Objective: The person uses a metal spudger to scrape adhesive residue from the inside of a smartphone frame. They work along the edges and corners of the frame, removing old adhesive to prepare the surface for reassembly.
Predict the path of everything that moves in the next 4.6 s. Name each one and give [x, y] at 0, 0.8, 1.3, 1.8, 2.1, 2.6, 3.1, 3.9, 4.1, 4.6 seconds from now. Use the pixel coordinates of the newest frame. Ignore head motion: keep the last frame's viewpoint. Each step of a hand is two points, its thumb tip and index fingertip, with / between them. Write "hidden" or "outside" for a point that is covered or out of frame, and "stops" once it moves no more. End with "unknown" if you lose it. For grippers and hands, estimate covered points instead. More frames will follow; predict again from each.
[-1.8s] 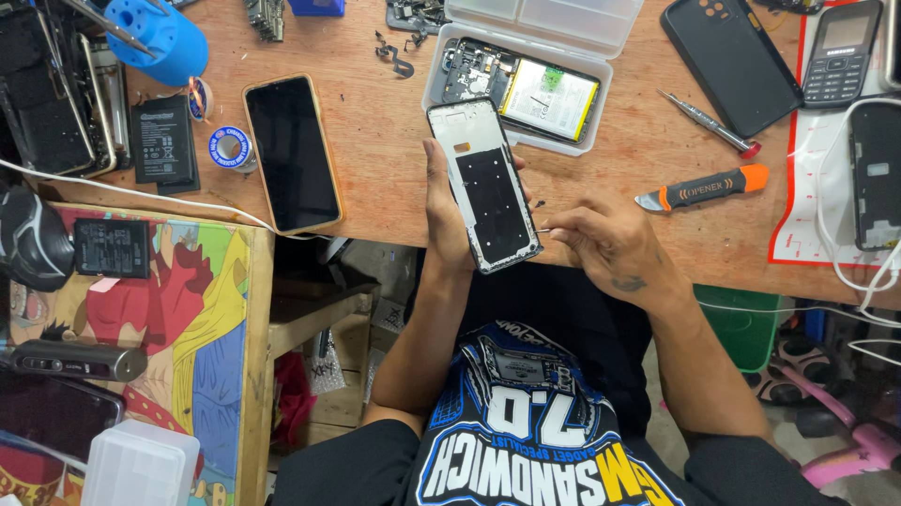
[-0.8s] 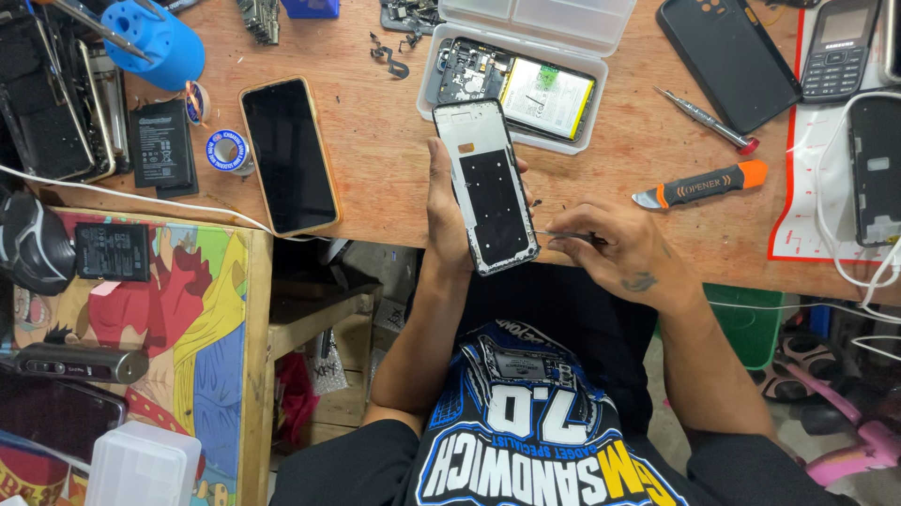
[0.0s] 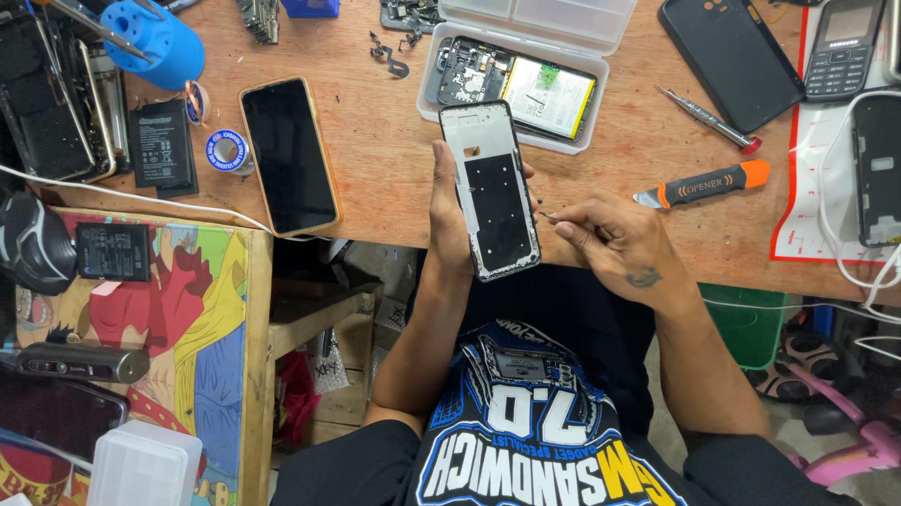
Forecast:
thin metal spudger: [574, 225] [568, 231] [557, 229] [556, 227] [559, 226] [569, 224] [572, 229] [594, 220] [611, 219] [701, 221]
left hand: [429, 144]/[520, 163] [431, 149]/[515, 165] [438, 157]/[516, 169] [449, 165]/[513, 166] [444, 161]/[516, 170] [437, 156]/[516, 166] stops
right hand: [559, 227]/[559, 218] [555, 237]/[551, 219] [561, 236]/[547, 217] [572, 240]/[542, 211] [560, 231]/[545, 214] [554, 227]/[555, 218] [555, 235]/[557, 218] [579, 224]/[583, 209] [592, 221]/[599, 207] [665, 217]/[686, 197]

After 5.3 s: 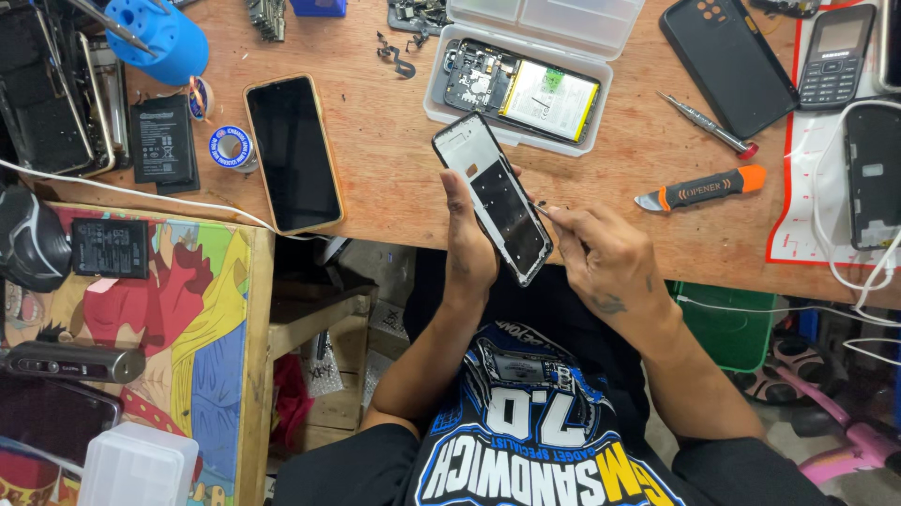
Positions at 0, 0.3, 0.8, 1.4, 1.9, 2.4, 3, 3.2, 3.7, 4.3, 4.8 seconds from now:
smartphone frame: [493, 198] [494, 200] [493, 204] [474, 198] [491, 198] [497, 203] stops
thin metal spudger: [559, 222] [564, 228] [580, 227] [589, 249] [558, 241] [557, 241] [562, 225] [579, 226] [556, 216] [556, 213] [563, 220]
left hand: [439, 181]/[514, 171] [444, 189]/[513, 175] [440, 182]/[518, 179] [413, 170]/[499, 166] [445, 172]/[512, 174] [454, 177]/[513, 177] [442, 175]/[515, 182] [441, 171]/[524, 186] [441, 173]/[521, 183] [449, 178]/[517, 179] [443, 165]/[529, 188]
right hand: [555, 225]/[552, 210] [558, 234]/[548, 210] [568, 228]/[561, 216] [574, 254]/[567, 231] [548, 244]/[545, 221] [545, 236]/[540, 216] [551, 225]/[545, 205] [565, 227]/[558, 206] [571, 223]/[551, 206] stops

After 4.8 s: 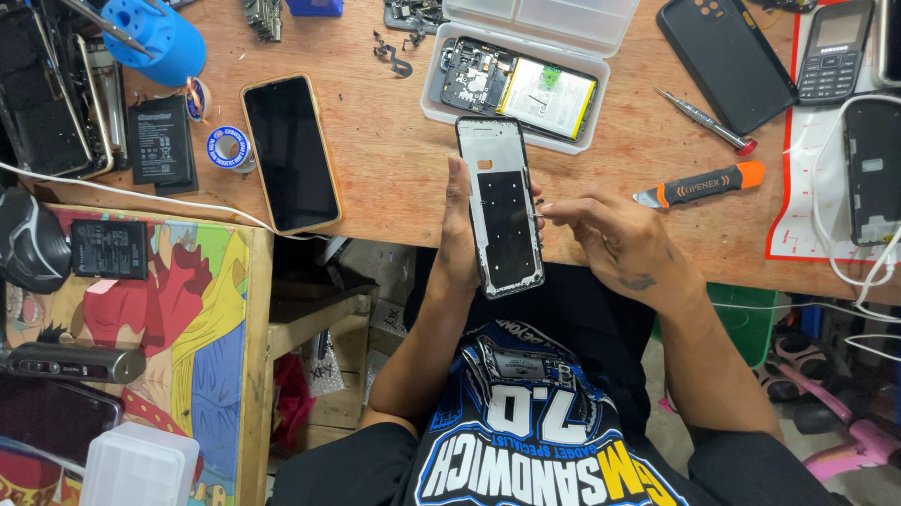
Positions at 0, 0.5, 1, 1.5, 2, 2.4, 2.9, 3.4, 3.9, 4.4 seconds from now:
thin metal spudger: [563, 218] [592, 222] [554, 209] [554, 211] [556, 219] [566, 222] [563, 222] [582, 212] [553, 216] [559, 231]
left hand: [443, 163]/[529, 186] [444, 166]/[525, 188] [446, 178]/[529, 190] [453, 180]/[535, 196] [452, 177]/[531, 196] [447, 176]/[524, 189] [449, 177]/[523, 187] [447, 174]/[529, 192] [459, 193]/[515, 176] [471, 201]/[517, 186]
right hand: [570, 223]/[548, 205] [576, 229]/[570, 207] [573, 223]/[547, 201] [575, 217]/[550, 201] [564, 234]/[545, 206] [556, 233]/[555, 210] [559, 229]/[556, 213] [574, 217]/[574, 196] [560, 230]/[548, 205] [545, 225]/[542, 209]

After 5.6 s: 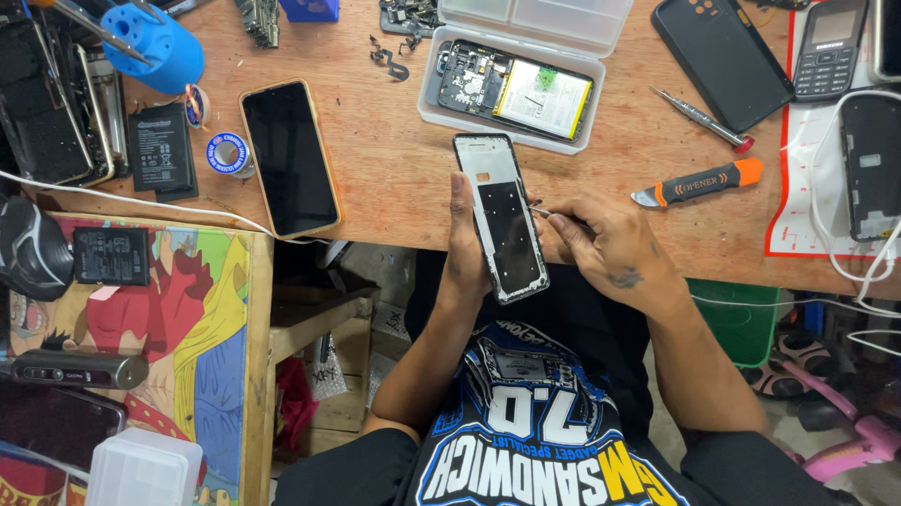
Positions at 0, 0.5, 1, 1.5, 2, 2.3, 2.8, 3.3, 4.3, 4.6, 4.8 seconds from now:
thin metal spudger: [566, 219] [564, 221] [580, 223] [555, 212] [554, 212] [546, 212] [550, 216] [561, 220] [567, 223] [571, 219] [570, 216]
left hand: [447, 183]/[529, 199] [452, 182]/[532, 201] [456, 184]/[532, 198] [469, 197]/[531, 199] [481, 191]/[527, 204] [490, 195]/[530, 213] [483, 185]/[536, 211] [469, 176]/[538, 207] stops
right hand: [555, 217]/[551, 207] [553, 222]/[553, 213] [563, 229]/[564, 215] [561, 221]/[551, 206] [559, 223]/[550, 207] [569, 223]/[545, 206] [559, 231]/[544, 207] [564, 234]/[553, 214] [561, 238]/[552, 214] [566, 229]/[555, 210] [560, 224]/[556, 208]

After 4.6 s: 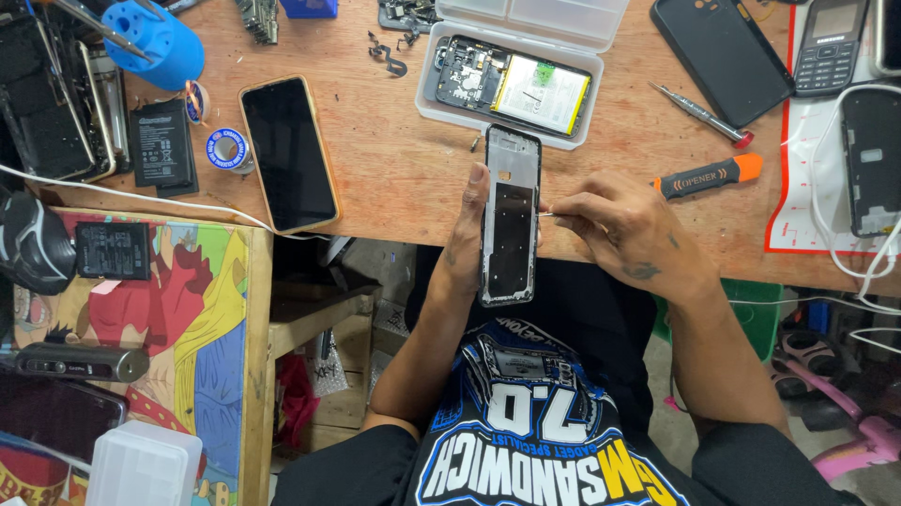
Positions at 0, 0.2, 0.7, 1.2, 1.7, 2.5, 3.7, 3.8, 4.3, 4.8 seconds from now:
thin metal spudger: [572, 216] [571, 214] [573, 211] [568, 227] [565, 245] [568, 265] [556, 225] [553, 226] [559, 227] [579, 222]
left hand: [465, 172]/[543, 204] [462, 174]/[540, 204] [464, 174]/[535, 201] [464, 174]/[531, 198] [453, 165]/[533, 201] [446, 162]/[525, 192] [470, 179]/[527, 191] [470, 180]/[526, 187] [461, 175]/[526, 192] [461, 172]/[530, 195]
right hand: [567, 227]/[555, 208] [561, 222]/[557, 206] [560, 217]/[559, 204] [564, 233]/[556, 220] [564, 253]/[553, 239] [568, 271]/[558, 257] [564, 238]/[553, 221] [565, 234]/[551, 218] [560, 236]/[554, 221] [565, 227]/[564, 212]

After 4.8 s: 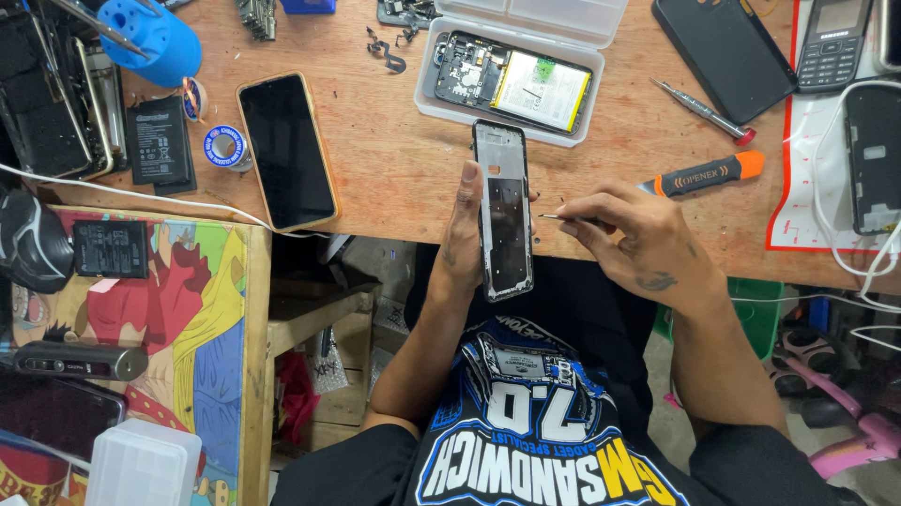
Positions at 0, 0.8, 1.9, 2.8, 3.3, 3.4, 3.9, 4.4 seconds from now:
thin metal spudger: [580, 219] [558, 227] [561, 234] [568, 221] [551, 231] [550, 230] [548, 235] [584, 239]
right hand: [566, 225]/[564, 209] [564, 235]/[556, 221] [563, 244]/[551, 225] [579, 229]/[572, 217] [561, 240]/[552, 226] [565, 240]/[551, 225] [562, 244]/[544, 229] [562, 238]/[560, 229]

